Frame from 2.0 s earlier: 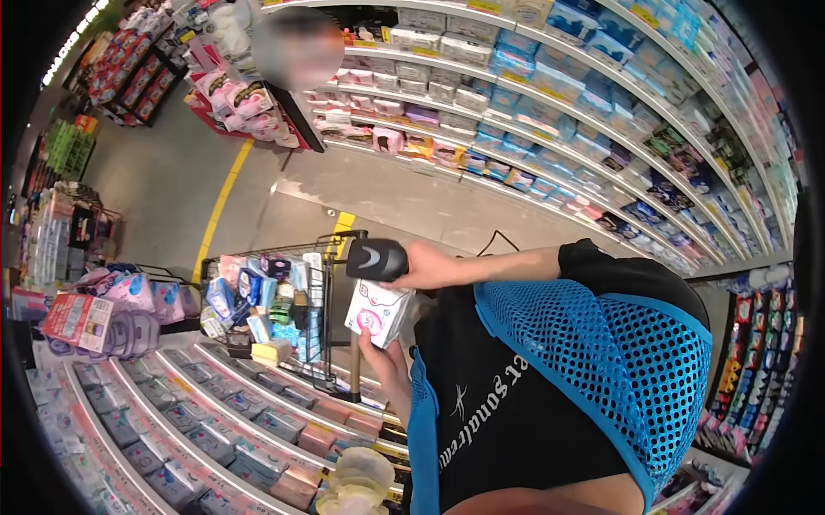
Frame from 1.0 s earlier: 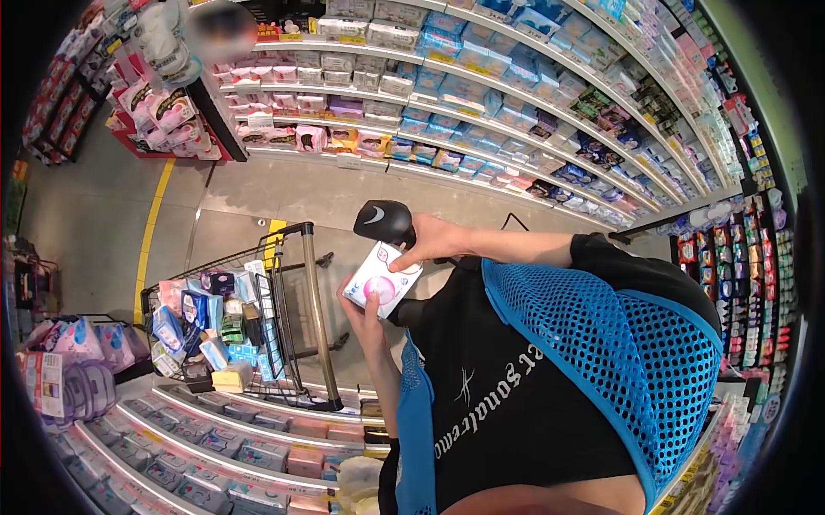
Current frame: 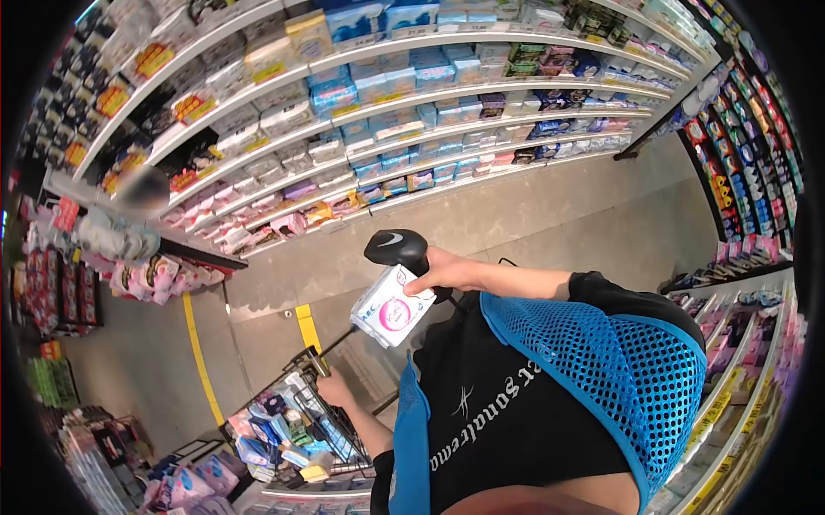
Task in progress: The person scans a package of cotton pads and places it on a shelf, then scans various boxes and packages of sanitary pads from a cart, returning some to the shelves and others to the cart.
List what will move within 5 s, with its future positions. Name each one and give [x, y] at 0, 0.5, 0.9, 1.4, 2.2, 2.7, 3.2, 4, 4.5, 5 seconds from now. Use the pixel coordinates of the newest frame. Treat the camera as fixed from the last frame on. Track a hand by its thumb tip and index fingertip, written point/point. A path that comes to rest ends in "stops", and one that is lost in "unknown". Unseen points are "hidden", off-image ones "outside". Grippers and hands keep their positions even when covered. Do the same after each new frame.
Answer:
black barcode scanner: [396, 248] [467, 175] [521, 122] [563, 101] [618, 134] [579, 89] [566, 53] [575, 55] [592, 67] [604, 63]
white ABC pad pack with pink circle: [392, 306] [449, 224] [492, 149] [542, 118] [594, 134] [557, 97] [546, 60] [568, 71] [586, 80] [593, 69]
wire shopping cart: [295, 424] [305, 417] [337, 398] [372, 368] [407, 286] [433, 223] [454, 209] [487, 187] [539, 176] [593, 83]
left hand: [332, 367]/[325, 378] [356, 363]/[350, 378] [399, 350]/[394, 365] [430, 314]/[418, 330] [540, 194]/[527, 197] [457, 195]/[442, 199] [430, 194]/[415, 201] [508, 214]/[499, 225] [530, 205]/[519, 214] [557, 142]/[542, 148]
right hand: [404, 292]/[399, 276] [467, 216]/[455, 191] [512, 144]/[503, 134] [556, 116]/[549, 111] [606, 138]/[604, 135] [570, 98]/[567, 90] [559, 64]/[557, 52] [579, 70]/[566, 58] [596, 80]/[587, 74] [602, 71]/[597, 66]

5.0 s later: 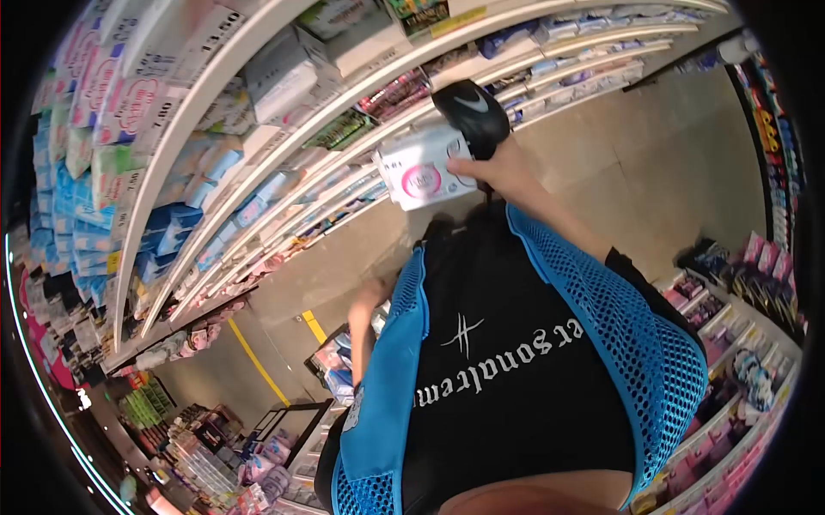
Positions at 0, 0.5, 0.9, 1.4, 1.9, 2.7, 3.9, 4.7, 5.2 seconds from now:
black barcode scanner: [473, 113] [493, 119] [499, 132] [488, 131] [480, 132] [477, 133] [441, 199] [434, 201] [437, 190]
white ABC pad pack with pink circle: [427, 169] [435, 163] [439, 176] [431, 176] [428, 183] [426, 188] [352, 201] [373, 205] [321, 195]
left hand: [397, 286]/[383, 289] [376, 186]/[370, 153] [392, 190]/[391, 186] [385, 191]/[387, 192] [392, 201]/[396, 197] [399, 208]/[390, 185] [323, 210]/[355, 189] [343, 213]/[371, 196] [328, 229]/[283, 195]
right hand: [451, 167]/[457, 126] [463, 154]/[466, 128] [468, 169]/[474, 133] [459, 169]/[463, 138] [452, 170]/[457, 148] [462, 160]/[462, 142] [442, 236]/[438, 207] [436, 239]/[432, 211] [439, 226]/[431, 184]

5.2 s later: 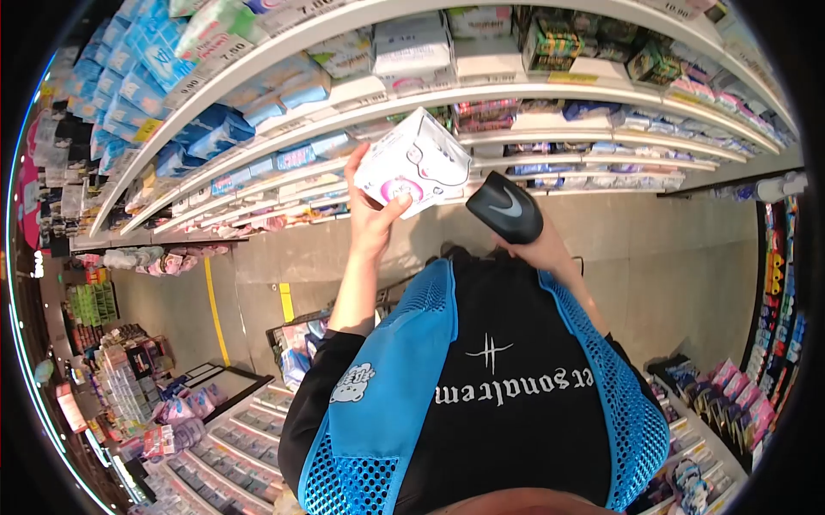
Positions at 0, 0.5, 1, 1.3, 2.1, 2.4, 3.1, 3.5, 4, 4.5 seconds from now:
white ABC pad pack with pink circle: [412, 162] [408, 54] [409, 39] [405, 40] [411, 42] [415, 42] [413, 38] [410, 42] [406, 45] [399, 46]
left hand: [410, 194]/[371, 147] [410, 95]/[372, 37] [407, 59]/[371, 21] [399, 60]/[370, 36] [453, 67]/[440, 32] [457, 64]/[373, 41] [454, 52]/[348, 36] [454, 55]/[344, 41] [453, 72]/[350, 49] [434, 143]/[389, 116]
right hand: [494, 239]/[499, 201] [495, 241]/[499, 212] [502, 240]/[509, 206] [501, 240]/[506, 214] [496, 239]/[501, 212] [499, 246]/[504, 214] [501, 241]/[510, 218] [502, 242]/[512, 223] [501, 249]/[507, 229] [491, 246]/[500, 237]

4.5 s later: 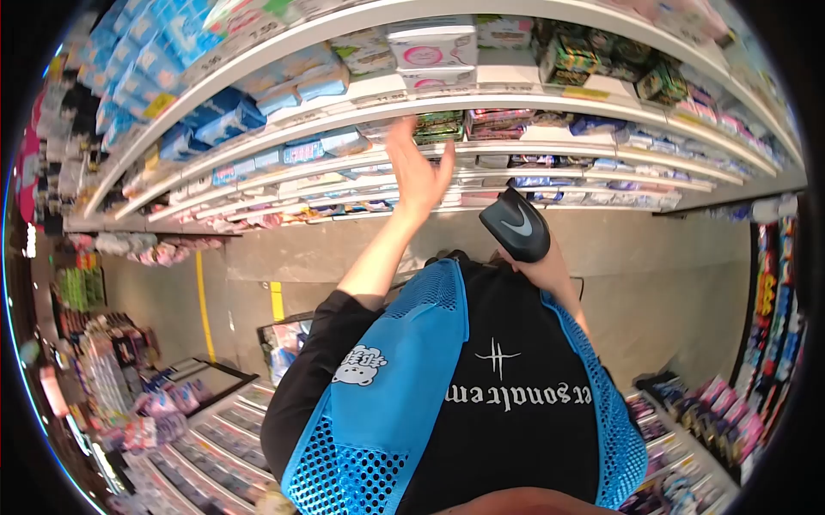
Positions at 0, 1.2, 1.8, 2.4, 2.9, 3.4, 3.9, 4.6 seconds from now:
black barcode scanner: [516, 225] [478, 258] [450, 316] [425, 357] [423, 352] [483, 328] [541, 302] [570, 296]
green and black pad pack: hidden [343, 367] [343, 367] [340, 369] [341, 372] [417, 357] [488, 335] [512, 332]
left hand: [450, 145]/[410, 114] [407, 353]/[402, 363] [353, 372]/[348, 375] [346, 365]/[334, 377] [335, 384]/[338, 372] [385, 362]/[418, 350] [458, 343]/[493, 327] [512, 334]/[503, 307]
right hand: [501, 250]/[509, 241] [486, 286]/[485, 276] [454, 339]/[460, 332] [431, 376]/[432, 374] [427, 372]/[426, 362] [459, 359]/[454, 314] [505, 336]/[511, 303] [538, 320]/[545, 301]

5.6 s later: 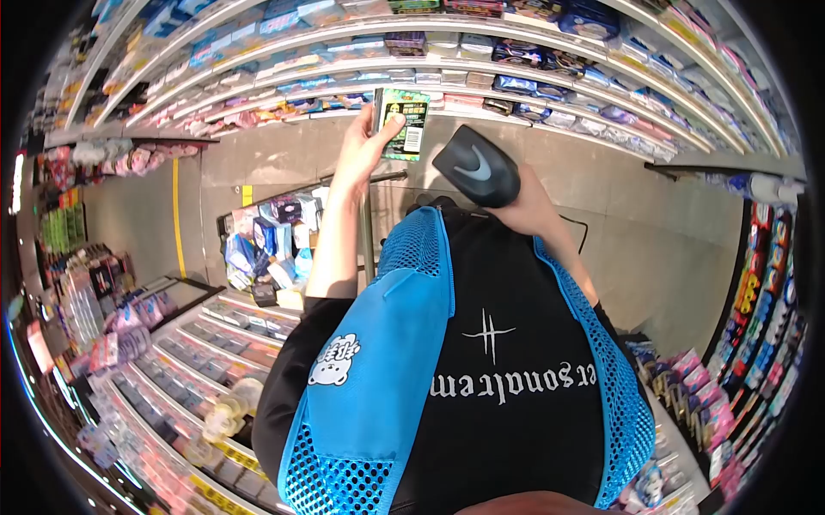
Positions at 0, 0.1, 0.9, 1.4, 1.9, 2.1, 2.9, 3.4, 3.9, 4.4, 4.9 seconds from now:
black barcode scanner: [477, 167] [470, 178] [475, 178] [486, 181] [513, 186] [536, 188] [560, 153] [581, 158] [603, 133] [602, 140] [606, 157]
green and black pad pack: [402, 124] [395, 120] [405, 112] [418, 111] [440, 111] [452, 112] [500, 161] [517, 154] [528, 157] [549, 177] [559, 191]
left hand: [403, 117]/[391, 100] [395, 116]/[369, 98] [401, 102]/[386, 90] [416, 101]/[401, 89] [438, 99]/[425, 85] [450, 99]/[440, 85] [501, 152]/[493, 138] [499, 132]/[521, 138] [517, 139]/[552, 161] [533, 160]/[550, 162] [559, 184]/[562, 177]
right hand: [479, 203]/[477, 179] [474, 212]/[472, 188] [475, 209]/[473, 190] [481, 214]/[483, 189] [499, 217]/[507, 185] [512, 210]/[522, 184] [539, 168]/[540, 163] [554, 167]/[559, 160] [567, 148]/[569, 117] [567, 153]/[575, 135] [577, 167]/[580, 157]

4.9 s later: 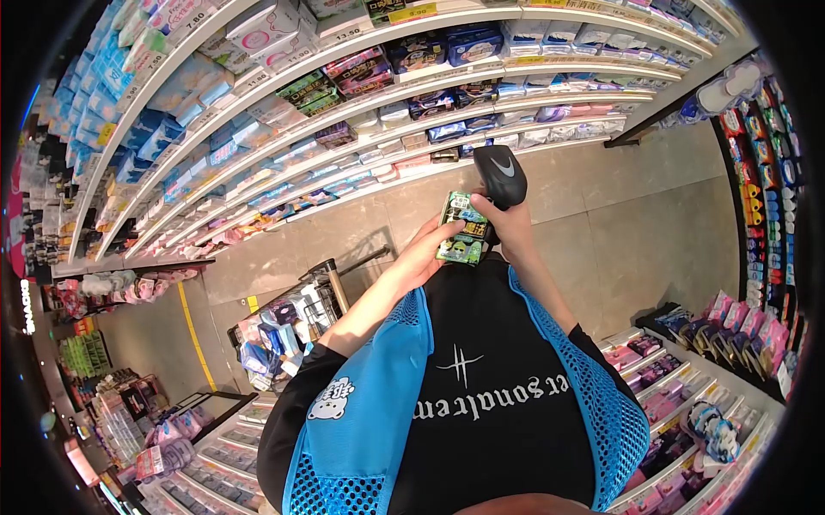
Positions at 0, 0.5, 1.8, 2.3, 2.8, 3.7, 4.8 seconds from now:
black barcode scanner: [500, 176] [513, 178] [572, 169] [567, 163] [553, 173] [399, 220] [327, 289]
green and black pad pack: [465, 229] [476, 232] outside outside outside outside outside
wire shopping cart: [289, 331] [289, 331] [289, 331] [289, 331] [289, 331] [292, 347] [277, 364]
left hand: [461, 224]/[470, 213] [486, 219]/[477, 197] outside outside outside [334, 308]/[353, 315] [315, 326]/[312, 328]
right hand: [473, 200]/[477, 189] [491, 195]/[493, 186] [554, 188]/[556, 186] [549, 183]/[551, 183] [535, 195]/[538, 193] [404, 252]/[403, 232] [340, 309]/[339, 297]

